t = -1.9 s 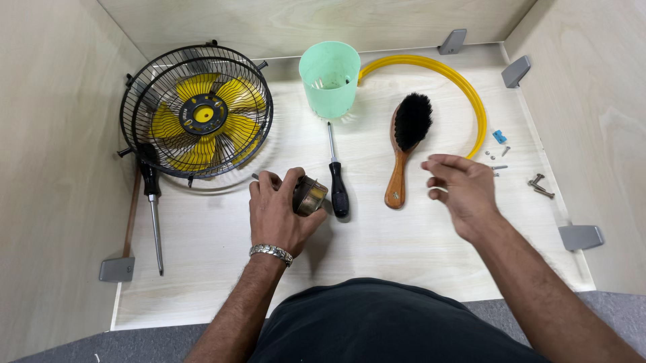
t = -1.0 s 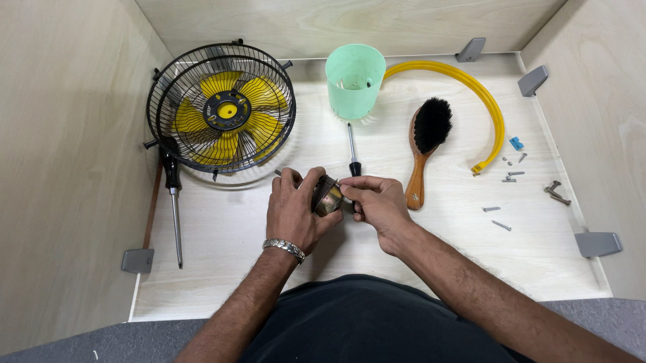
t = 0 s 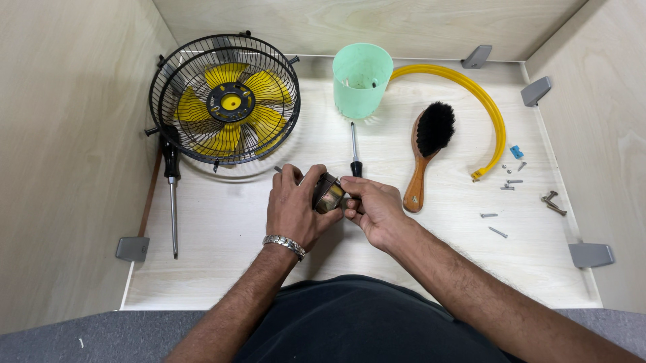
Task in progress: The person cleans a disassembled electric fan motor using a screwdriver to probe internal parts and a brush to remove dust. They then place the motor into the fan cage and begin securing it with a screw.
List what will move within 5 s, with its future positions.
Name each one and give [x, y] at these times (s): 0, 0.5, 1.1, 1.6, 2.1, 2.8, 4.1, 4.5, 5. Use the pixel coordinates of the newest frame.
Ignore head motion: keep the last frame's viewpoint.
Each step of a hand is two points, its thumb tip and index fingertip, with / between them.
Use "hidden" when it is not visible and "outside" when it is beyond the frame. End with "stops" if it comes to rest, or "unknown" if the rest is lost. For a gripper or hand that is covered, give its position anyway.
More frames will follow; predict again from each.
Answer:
short black-handled screwdriver: [356, 167] [356, 167] [356, 167] [356, 167] [356, 167] [356, 167] [356, 167] [356, 169] [359, 185]
left hand: [338, 213]/[322, 173] [339, 218]/[322, 172] [339, 217]/[322, 172] [339, 214]/[322, 171] [340, 217]/[322, 172] [339, 217]/[323, 172] [336, 218]/[326, 172] [315, 223]/[327, 159] [314, 210]/[300, 201]
right hand: [344, 185]/[339, 183] [344, 185]/[340, 187] [343, 183]/[340, 187] [346, 182]/[344, 184] [346, 180]/[342, 186] [344, 181]/[346, 192] [354, 183]/[354, 195] [355, 200]/[370, 194] [384, 198]/[388, 198]

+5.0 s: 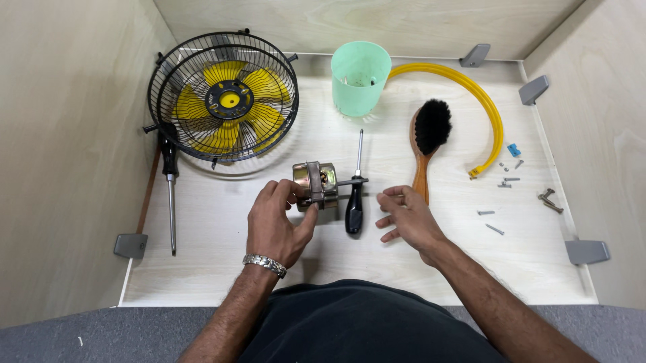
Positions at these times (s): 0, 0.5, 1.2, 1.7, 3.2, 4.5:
metal fan motor: [315, 186] [314, 185] [316, 177] [326, 166] stops
short black-handled screwdriver: [357, 183] [358, 182] [379, 221] [376, 214] [374, 215] [367, 219]
left hand: [312, 207]/[299, 199] [303, 202]/[299, 197] [308, 198]/[296, 189] [316, 183]/[302, 172] [311, 186]/[300, 174] [311, 187]/[301, 175]
right hand: [382, 196]/[386, 196] [352, 209]/[369, 197] [377, 233]/[384, 243] [374, 225]/[381, 236] [373, 227]/[384, 231] [362, 227]/[371, 237]

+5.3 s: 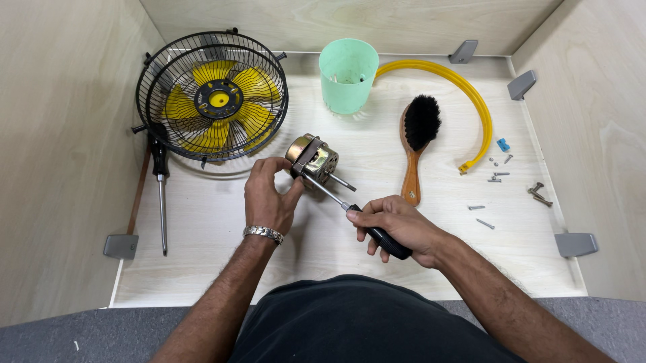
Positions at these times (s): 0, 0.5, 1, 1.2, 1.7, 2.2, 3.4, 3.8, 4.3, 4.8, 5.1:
short black-handled screwdriver: [354, 211] [356, 209] [355, 210] [354, 210] [344, 186] [365, 190] [350, 190] [352, 190] [349, 183] stops
left hand: [299, 180]/[288, 168] [301, 180]/[289, 166] [302, 179]/[288, 167] [305, 185]/[283, 162] [335, 180]/[296, 157] [332, 168]/[295, 155] [327, 164]/[290, 147] stops
right hand: [351, 212]/[359, 230] [349, 215]/[360, 225] [357, 198]/[357, 231] [346, 221]/[360, 228] [342, 197]/[353, 205] [362, 200]/[367, 207] [351, 200]/[352, 201] [352, 200]/[356, 203] [350, 194]/[358, 200] [347, 179]/[336, 200] [347, 191]/[356, 204]

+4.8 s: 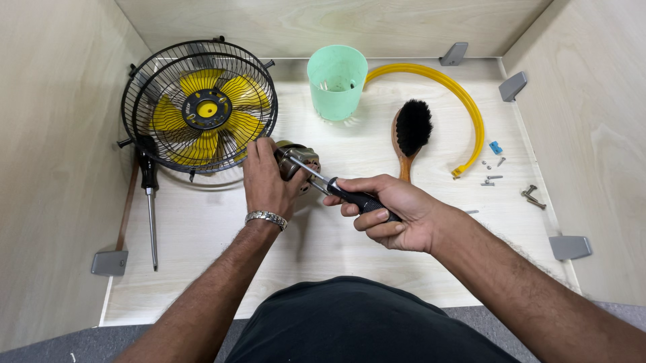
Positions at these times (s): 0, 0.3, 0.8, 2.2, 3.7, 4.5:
metal fan motor: [297, 163] [299, 162] [298, 157] [272, 162] stops
short black-handled screwdriver: [339, 188] [342, 187] [352, 176] [312, 190] [318, 177] [313, 182]
left hand: [314, 170]/[277, 150] [318, 169]/[280, 149] [318, 167]/[287, 140] [296, 168]/[249, 150] [294, 167]/[253, 150] [287, 171]/[248, 148]
right hand: [341, 180]/[331, 202] [341, 193]/[351, 205] [347, 182]/[367, 193] [309, 184]/[318, 215] [312, 186]/[335, 191] [315, 172]/[315, 199]

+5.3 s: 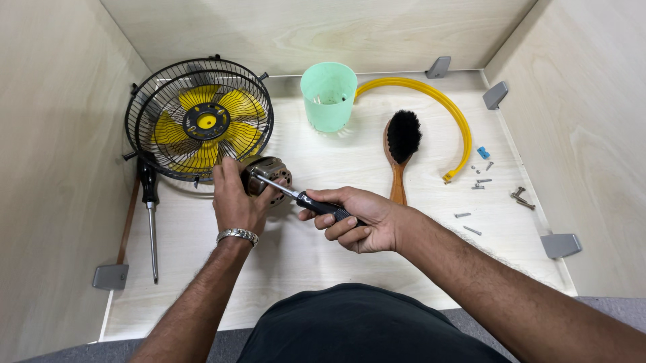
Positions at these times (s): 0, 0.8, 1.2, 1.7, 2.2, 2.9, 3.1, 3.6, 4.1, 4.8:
metal fan motor: [266, 178] [288, 187] [292, 182] [285, 185] stops
short black-handled screwdriver: [306, 201] [347, 218] [354, 211] [344, 207] [334, 216] [336, 231] [337, 231] [332, 231] [325, 233] [329, 226]
left hand: [283, 181]/[245, 171] [307, 203]/[288, 177] [306, 199]/[288, 168] [301, 204]/[268, 173] [303, 199]/[266, 176] [308, 208]/[271, 175] [307, 208]/[271, 175] [303, 211]/[267, 176] [300, 211]/[269, 179] [298, 209]/[267, 176]
right hand: [312, 190]/[308, 214] [350, 214]/[349, 236] [353, 210]/[354, 230] [343, 213]/[349, 233] [331, 227]/[348, 245] [333, 240]/[348, 259] [335, 242]/[347, 259] [332, 243]/[343, 254] [322, 237]/[334, 262] [325, 227]/[336, 253]

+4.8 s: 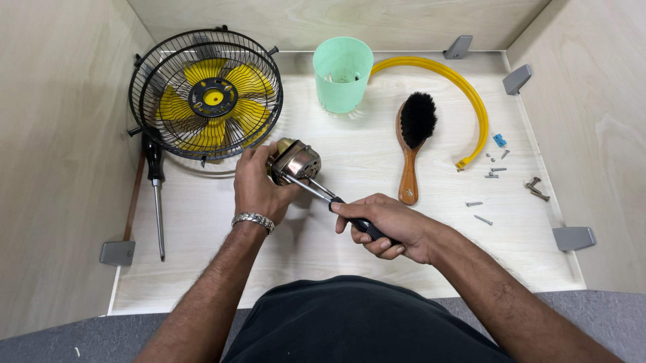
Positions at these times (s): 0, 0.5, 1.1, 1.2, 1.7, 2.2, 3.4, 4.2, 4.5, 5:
metal fan motor: [295, 162] [309, 156] [309, 157] [309, 157] [309, 155] [308, 155] [307, 156] [303, 159] stops
short black-handled screwdriver: [338, 206] [368, 195] [362, 198] [362, 200] [356, 203] [358, 202] [354, 193] [363, 195] [350, 208] [350, 212]
left hand: [306, 187]/[276, 151] [318, 177]/[298, 139] [321, 186]/[292, 152] [321, 186]/[292, 152] [320, 184]/[293, 152] [319, 183]/[290, 152] [315, 183]/[290, 153] [323, 179]/[286, 141] [324, 184]/[288, 164] [329, 182]/[284, 164]
right hand: [335, 206]/[344, 233] [364, 197]/[372, 224] [356, 206]/[370, 227] [357, 208]/[370, 229] [352, 211]/[363, 231] [353, 210]/[365, 231] [352, 193]/[358, 220] [361, 197]/[366, 224] [348, 212]/[355, 237] [348, 218]/[353, 240]

